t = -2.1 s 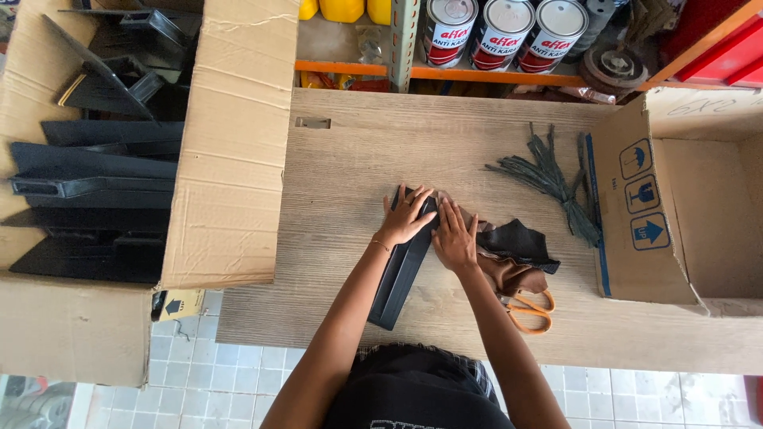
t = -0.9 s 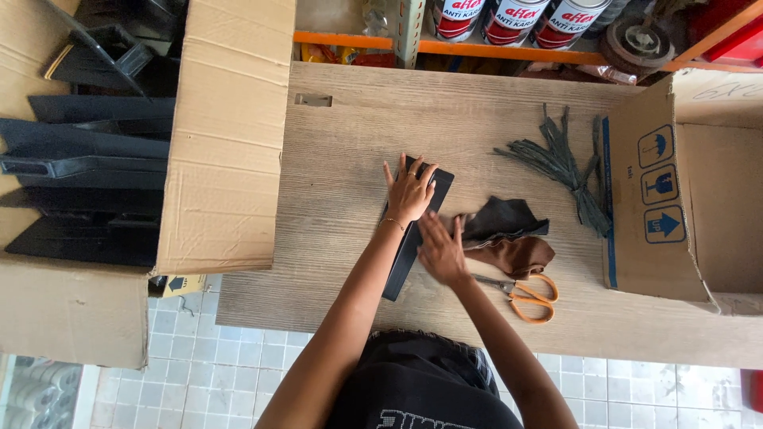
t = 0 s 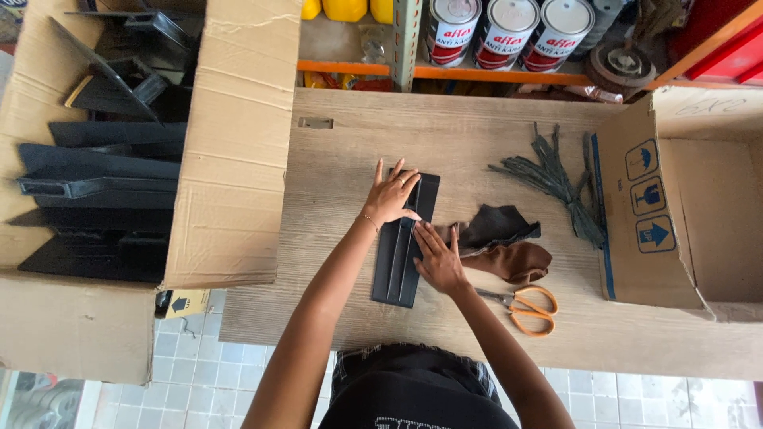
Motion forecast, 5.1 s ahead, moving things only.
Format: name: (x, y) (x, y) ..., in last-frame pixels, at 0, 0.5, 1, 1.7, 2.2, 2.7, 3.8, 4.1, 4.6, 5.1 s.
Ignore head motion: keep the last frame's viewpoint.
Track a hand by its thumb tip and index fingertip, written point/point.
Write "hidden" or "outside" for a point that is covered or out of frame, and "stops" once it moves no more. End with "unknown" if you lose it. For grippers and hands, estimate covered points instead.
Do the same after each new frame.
black plastic trowel: (404, 240) (405, 241) (401, 245) (392, 226) stops
brown and black cloth: (501, 244) (490, 255) (529, 248) (525, 253) (535, 252) (532, 253) (526, 248) stops
left hand: (419, 220)/(420, 175) (417, 220)/(422, 176) (415, 231)/(442, 200) (427, 240)/(457, 236) (455, 232)/(457, 221) (460, 227)/(454, 203) (458, 227)/(457, 215) stops
right hand: (415, 260)/(412, 230) (412, 313)/(405, 277) (446, 243)/(452, 212) (440, 290)/(446, 257) (445, 255)/(457, 225) (443, 273)/(452, 241) (450, 252)/(463, 233) (452, 252)/(465, 232) (446, 252)/(457, 231) (443, 256)/(453, 237)

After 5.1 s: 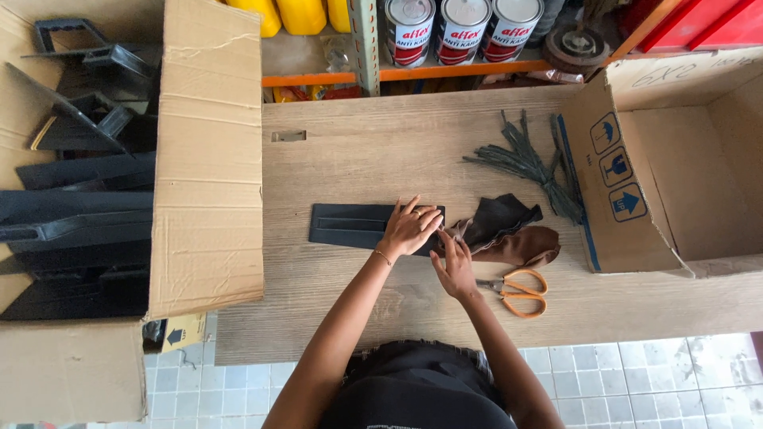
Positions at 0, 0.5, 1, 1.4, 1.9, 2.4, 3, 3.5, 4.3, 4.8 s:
black plastic trowel: (377, 228) (378, 227) (379, 225) (379, 227) (378, 227) (378, 228) (379, 229) (380, 229) (380, 227) (393, 223)
brown and black cloth: (507, 232) (516, 227) (514, 233) (524, 230) (526, 232) (527, 233) (525, 234) (530, 233) (516, 238) (485, 241)
left hand: (441, 221)/(439, 213) (441, 220)/(440, 213) (443, 222)/(441, 214) (442, 221)/(439, 217) (443, 222)/(440, 216) (443, 221)/(441, 218) (442, 223)/(439, 219) (440, 231)/(449, 212) (437, 239)/(439, 206) (387, 211)/(379, 193)
right hand: (429, 252)/(437, 232) (431, 252)/(439, 232) (435, 280)/(436, 252) (434, 248)/(442, 224) (434, 266)/(442, 233) (437, 264)/(443, 230) (438, 269)/(451, 234) (444, 239)/(440, 219) (430, 286)/(429, 255) (412, 319)/(404, 279)

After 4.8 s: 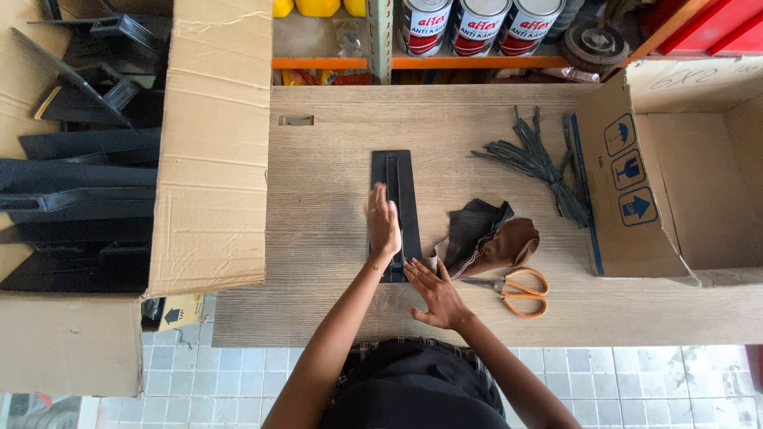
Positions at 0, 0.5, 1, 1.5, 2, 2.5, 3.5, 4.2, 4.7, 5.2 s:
black plastic trowel: (395, 216) (394, 218) (416, 224) (415, 223) (414, 223) (415, 223) (414, 223) stops
brown and black cloth: (486, 238) (501, 219) (485, 235) (505, 214) (483, 230) (519, 204) (508, 208) (506, 208) (501, 211) (500, 212)
left hand: (389, 202)/(383, 185) (408, 208)/(395, 199) (417, 209)/(416, 194) (413, 208)/(413, 194) (428, 217)/(424, 204) (428, 231)/(417, 201) (421, 233)/(406, 195) stops
right hand: (409, 312)/(403, 272) (411, 242)/(407, 215) (412, 305)/(404, 275) (417, 253)/(418, 223) (416, 290)/(409, 260) (438, 205)/(435, 177) (436, 243)/(429, 241) (434, 188)/(428, 165) (423, 216)/(415, 197) (425, 180)/(425, 160)

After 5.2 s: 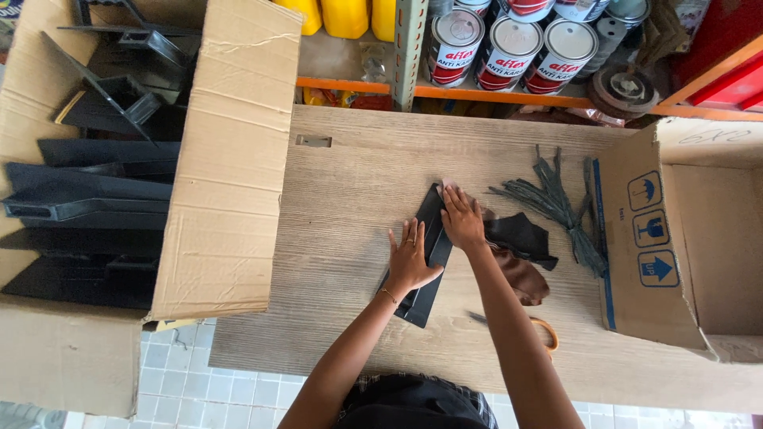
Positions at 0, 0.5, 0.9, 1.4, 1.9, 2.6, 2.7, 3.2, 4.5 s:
brown and black cloth: (516, 253) (509, 246) (513, 246) (519, 263) (514, 282) (519, 268) (518, 269) (517, 281) (510, 294)
left hand: (438, 269)/(422, 222) (438, 269)/(419, 220) (440, 269)/(418, 223) (436, 256)/(415, 221) (442, 247)/(417, 223) stops
right hand: (442, 212)/(443, 191) (429, 236)/(416, 222) (439, 213)/(428, 193) (449, 218)/(453, 194) (433, 281)/(435, 255) (450, 219)/(457, 196) (448, 220)/(457, 196) (435, 276)/(435, 250) (420, 305)/(427, 274)

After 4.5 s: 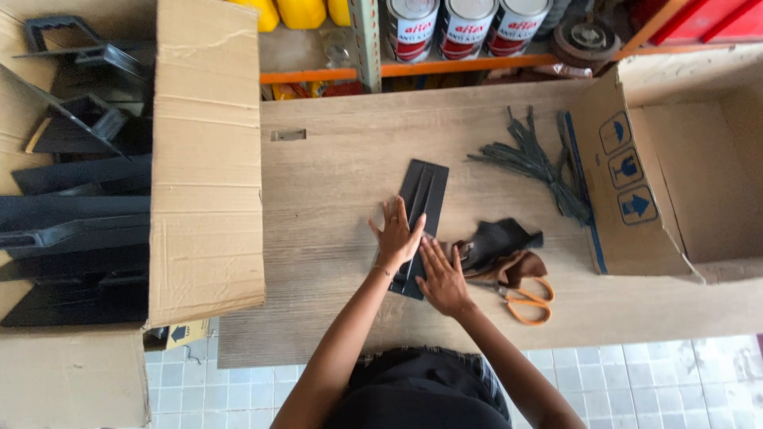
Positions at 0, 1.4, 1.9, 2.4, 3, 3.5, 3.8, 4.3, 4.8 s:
brown and black cloth: (501, 253) (492, 258) (511, 252) (503, 233) (500, 223) (504, 249) (512, 256) (492, 250) (492, 250)
left hand: (424, 217)/(400, 200) (425, 216)/(401, 200) (427, 236)/(403, 200) (422, 246)/(409, 199) (428, 221)/(399, 189) (419, 236)/(395, 192) (417, 237)/(403, 197) (519, 197)/(521, 181) (525, 206)/(527, 180)
right hand: (415, 278)/(417, 247) (425, 314)/(415, 285) (433, 245)/(428, 218) (434, 190)/(443, 166) (421, 202)/(415, 177) (439, 206)/(450, 180) (461, 219)/(463, 199) (538, 174)/(537, 169) (545, 170)/(544, 170)

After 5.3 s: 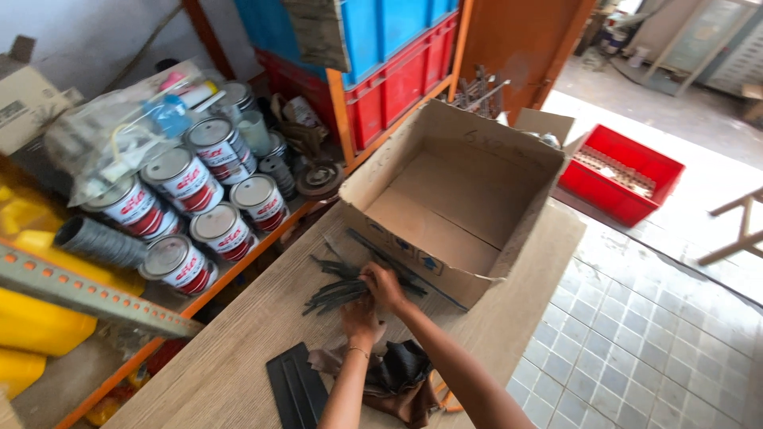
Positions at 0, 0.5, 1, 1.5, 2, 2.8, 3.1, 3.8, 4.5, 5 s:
black plastic trowel: (303, 399) (303, 399) (303, 399) (303, 399) (303, 399) (303, 399) (303, 399) (303, 399) (303, 399) (318, 415)
thin gray-green raffia strip: (372, 279) (379, 301) (372, 394) outside outside outside outside outside outside outside
thin gray-green raffia strip: hidden hidden hidden hidden hidden (360, 386) (399, 328) (374, 367) stops
left hand: (385, 321)/(372, 295) (375, 311)/(376, 303) (370, 397)/(374, 392) outside/(338, 426) outside outside outside outside outside outside
right hand: (361, 276)/(360, 272) (380, 306)/(396, 304) (372, 409)/(393, 386) outside/(374, 417) outside/(357, 418) (378, 365)/(393, 349) (401, 330)/(417, 318) outside outside outside

